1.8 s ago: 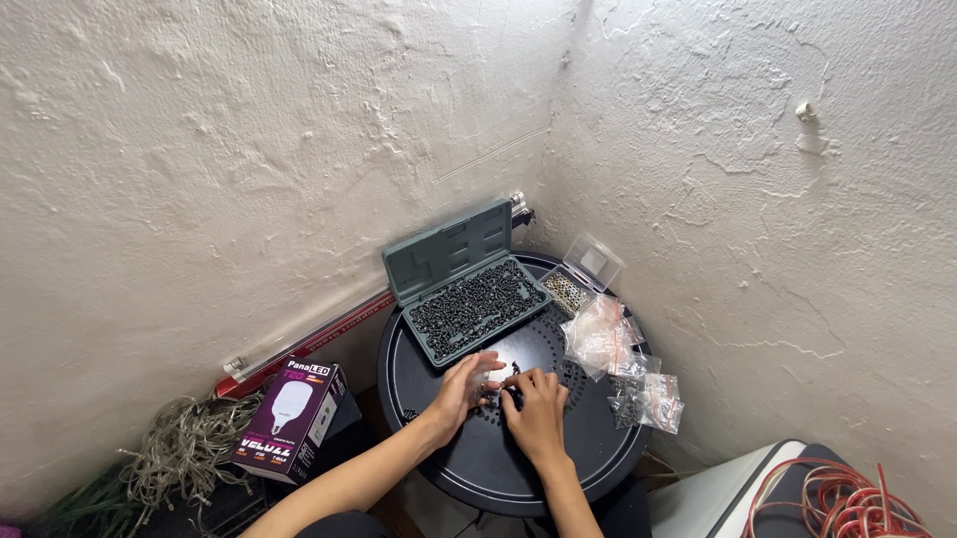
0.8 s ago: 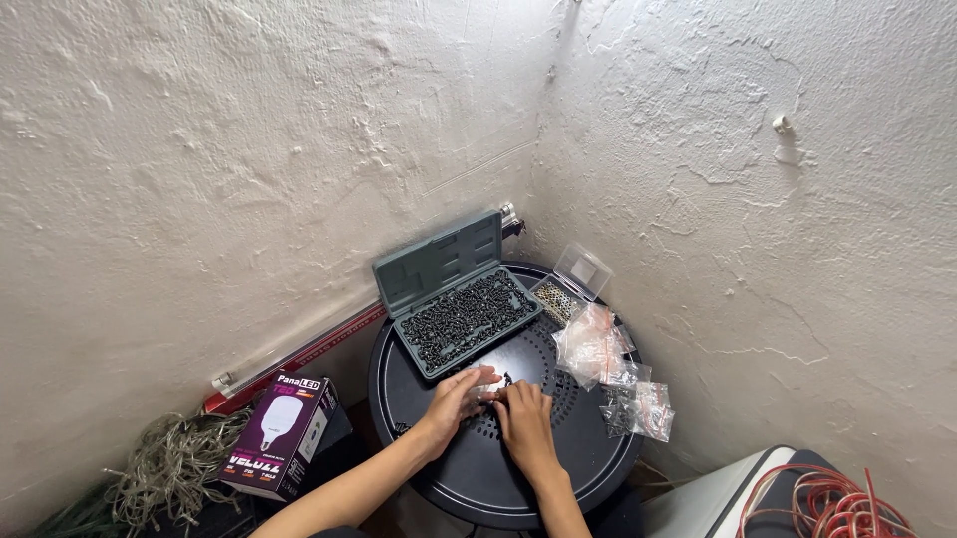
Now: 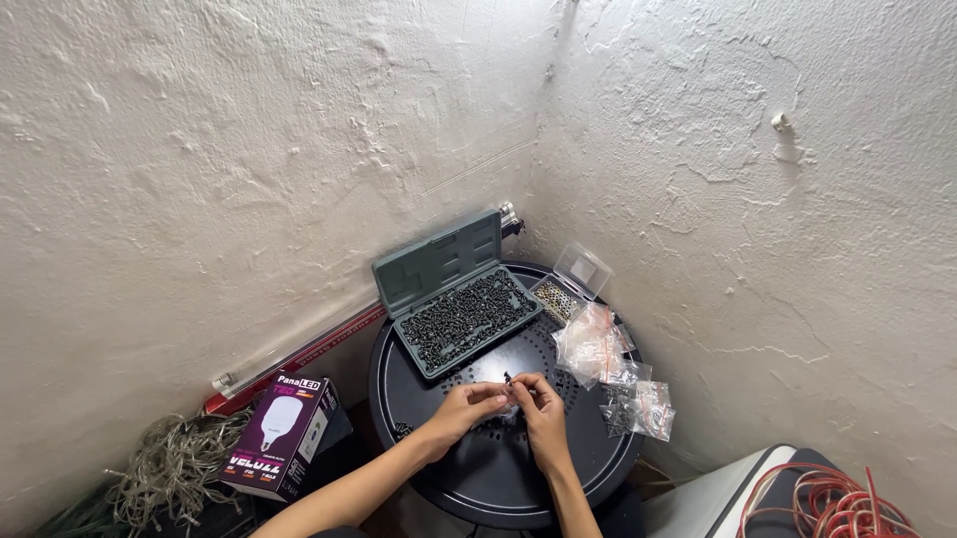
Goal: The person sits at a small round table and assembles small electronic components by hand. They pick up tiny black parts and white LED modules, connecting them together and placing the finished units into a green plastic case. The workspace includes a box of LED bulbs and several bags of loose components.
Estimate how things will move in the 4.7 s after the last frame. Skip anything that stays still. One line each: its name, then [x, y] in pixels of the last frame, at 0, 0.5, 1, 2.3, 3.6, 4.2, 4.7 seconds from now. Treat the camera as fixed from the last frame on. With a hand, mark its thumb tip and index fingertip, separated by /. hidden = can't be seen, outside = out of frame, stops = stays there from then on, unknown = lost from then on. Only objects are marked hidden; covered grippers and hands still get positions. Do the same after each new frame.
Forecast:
small clear zip bag of black parts: [502, 412] [500, 412] [476, 400] [501, 411] [479, 405] stops
left hand: [508, 400]/[515, 389] [507, 397]/[516, 385] [471, 366]/[492, 366] [506, 397]/[512, 384] [480, 372]/[496, 374] stops
right hand: [516, 384]/[511, 384] [518, 384]/[508, 385] [518, 387]/[517, 373] [518, 382]/[515, 381] [522, 392]/[523, 386] [535, 388]/[526, 385] [539, 386]/[531, 385]

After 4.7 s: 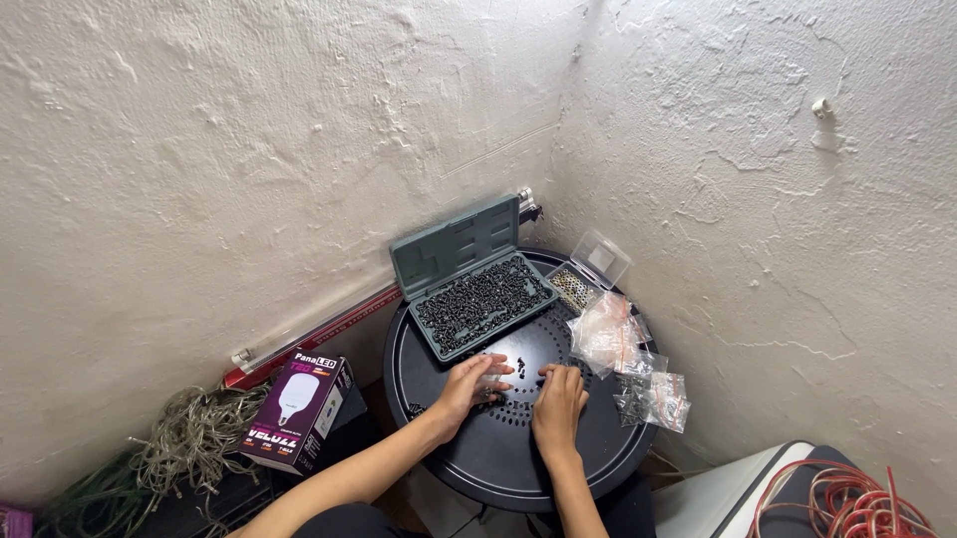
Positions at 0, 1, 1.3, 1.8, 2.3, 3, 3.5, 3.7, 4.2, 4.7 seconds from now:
left hand: [490, 358]/[507, 360] [489, 359]/[506, 360] [490, 358]/[506, 361] [490, 359]/[506, 361] [495, 361]/[511, 361] [502, 365]/[517, 370] [493, 362]/[511, 366] [493, 362]/[511, 366] [513, 377]/[517, 370] [501, 367]/[515, 369]
right hand: [551, 375]/[543, 373] [533, 373]/[534, 372] [547, 371]/[546, 358] [536, 378]/[536, 375] [531, 373]/[531, 368] [531, 374]/[532, 363] [523, 381]/[524, 374] [526, 376]/[528, 373] [526, 375]/[524, 365] [533, 382]/[524, 363]

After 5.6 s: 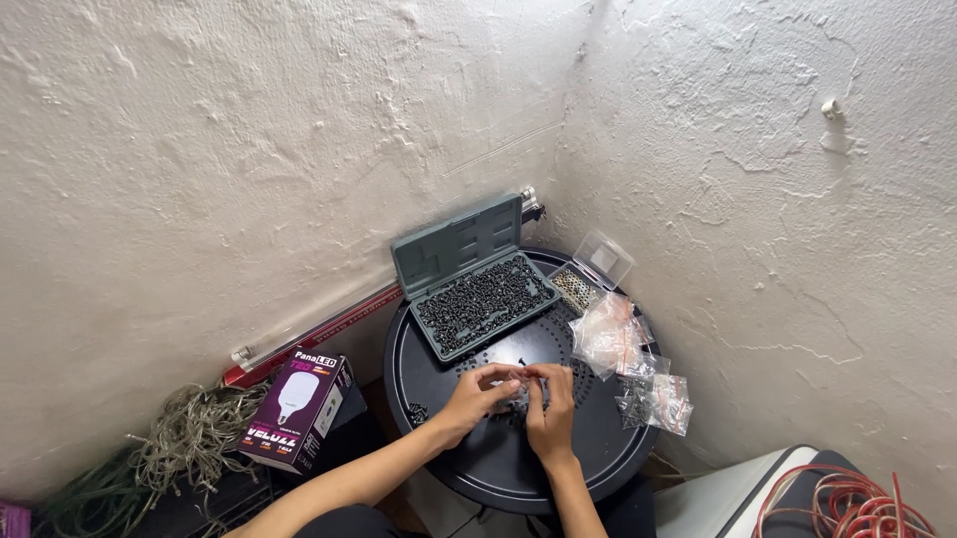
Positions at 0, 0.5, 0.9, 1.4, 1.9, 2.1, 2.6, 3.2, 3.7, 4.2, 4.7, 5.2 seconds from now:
small clear zip bag of black parts: [513, 400] [494, 389] [496, 388] [500, 372] [509, 373] [512, 380] [516, 378] [509, 371] [508, 373] [509, 374] [506, 385] [510, 392]
left hand: [520, 384]/[524, 373] [492, 359]/[507, 358] [498, 359]/[510, 356] [507, 342]/[518, 341] [511, 350]/[524, 352] [505, 352]/[521, 360] [518, 376]/[524, 371] [516, 382]/[517, 373] [522, 393]/[516, 376] [522, 392]/[516, 380] [512, 375]/[513, 371] [514, 370]/[518, 367]
right hand: [534, 379]/[526, 373] [522, 373]/[516, 353] [524, 375]/[524, 372] [544, 365]/[544, 364] [543, 355]/[541, 349] [530, 367]/[523, 357] [533, 367]/[529, 369] [513, 364]/[516, 358] [517, 363]/[514, 362] [521, 366]/[519, 365] [511, 372]/[511, 366] [519, 367]/[520, 365]

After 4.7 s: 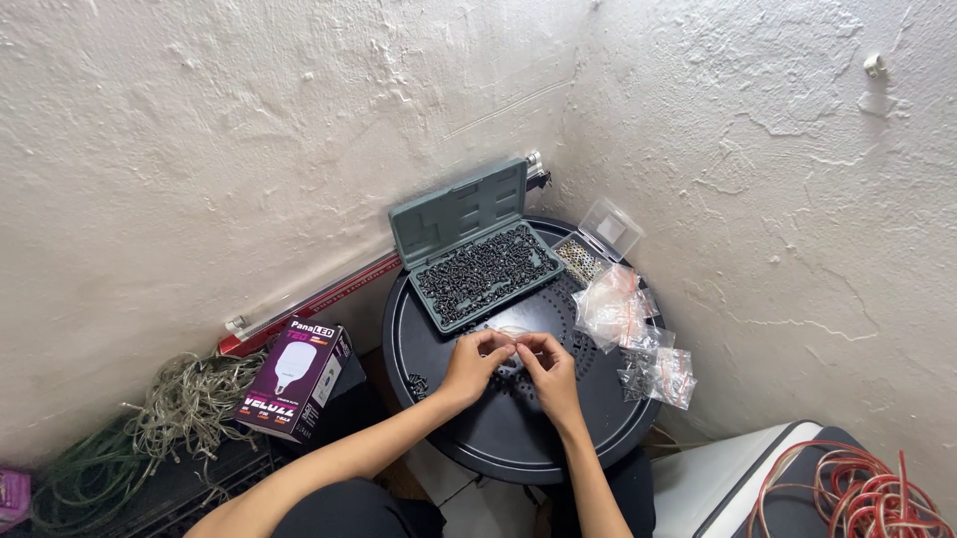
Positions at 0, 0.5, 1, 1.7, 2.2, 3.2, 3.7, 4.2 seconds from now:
small clear zip bag of black parts: [510, 357] [515, 365] [516, 365] [515, 368] [516, 371] [551, 363] [639, 363] [654, 356]
left hand: [516, 348]/[517, 343] [518, 342]/[522, 340] [516, 341]/[518, 338] [520, 345]/[519, 342] [520, 348]/[518, 345] [533, 366]/[535, 354] [524, 368]/[536, 363] [524, 369]/[535, 367]
right hand: [516, 345]/[515, 339] [524, 340]/[525, 338] [528, 340]/[527, 339] [525, 344]/[527, 344] [520, 346]/[521, 346] [574, 337]/[573, 340] [640, 360]/[654, 363] [661, 356]/[663, 348]

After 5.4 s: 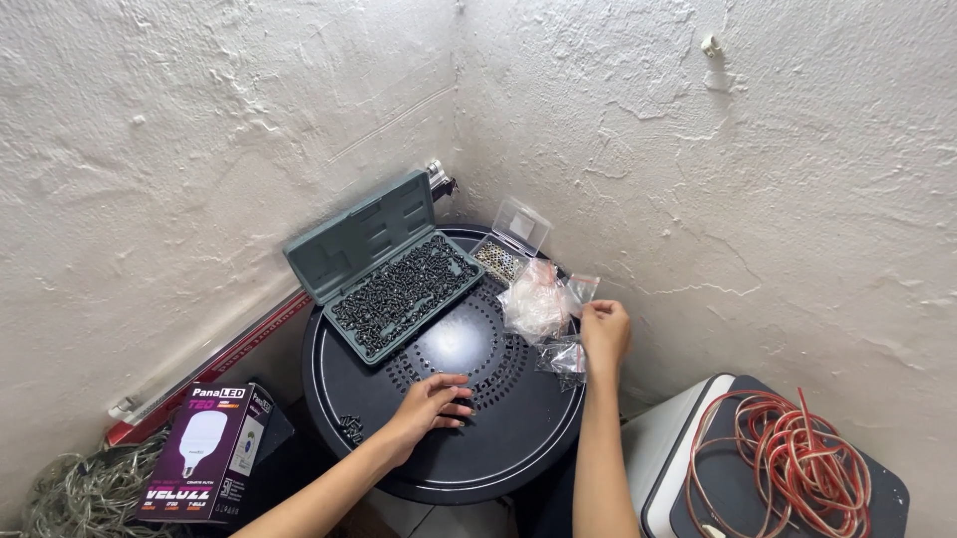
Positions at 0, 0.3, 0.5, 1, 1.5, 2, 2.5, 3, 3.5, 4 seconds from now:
right hand: [587, 309]/[587, 308] [563, 309]/[577, 311] [556, 316]/[581, 317] [549, 299]/[572, 293] [520, 293]/[516, 284] [534, 309]/[526, 304] [545, 322]/[518, 291] [539, 328]/[536, 305] [499, 371]/[531, 342] [507, 358]/[529, 329]

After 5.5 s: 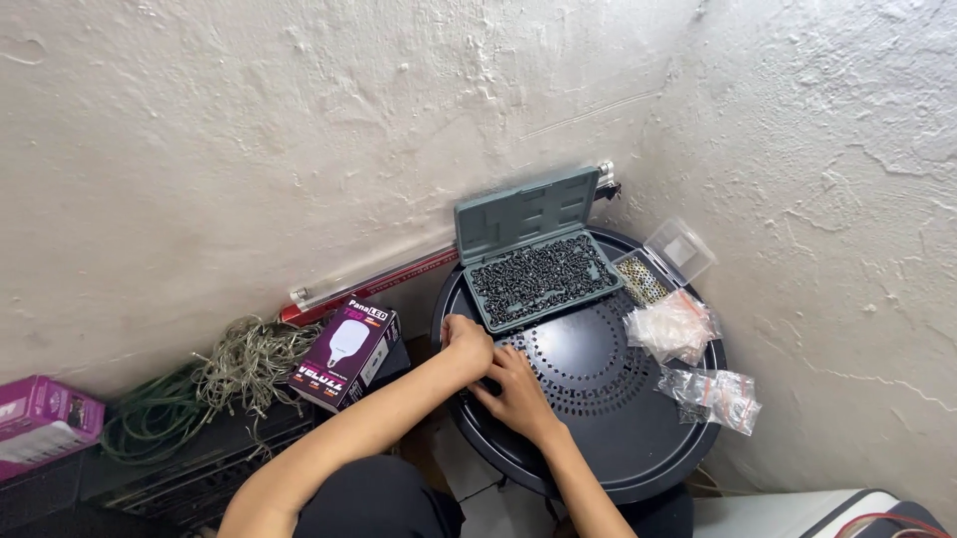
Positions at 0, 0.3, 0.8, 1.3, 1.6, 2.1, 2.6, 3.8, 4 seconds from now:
small pile of tiny black parts: hidden hidden hidden hidden [516, 344] [524, 354] hidden [569, 355] [569, 354]
left hand: [474, 356]/[467, 356] [477, 353]/[470, 354] [481, 351]/[481, 355] [487, 350]/[484, 353] [494, 346]/[491, 352] [502, 350]/[507, 353] [544, 359]/[539, 359] [555, 344]/[551, 349] [558, 349]/[555, 352]
right hand: [470, 386]/[473, 381] [473, 381]/[476, 380] [491, 373]/[491, 376] [500, 371]/[498, 373] [535, 353]/[526, 344] [531, 355]/[526, 351] [573, 363]/[575, 357] stops

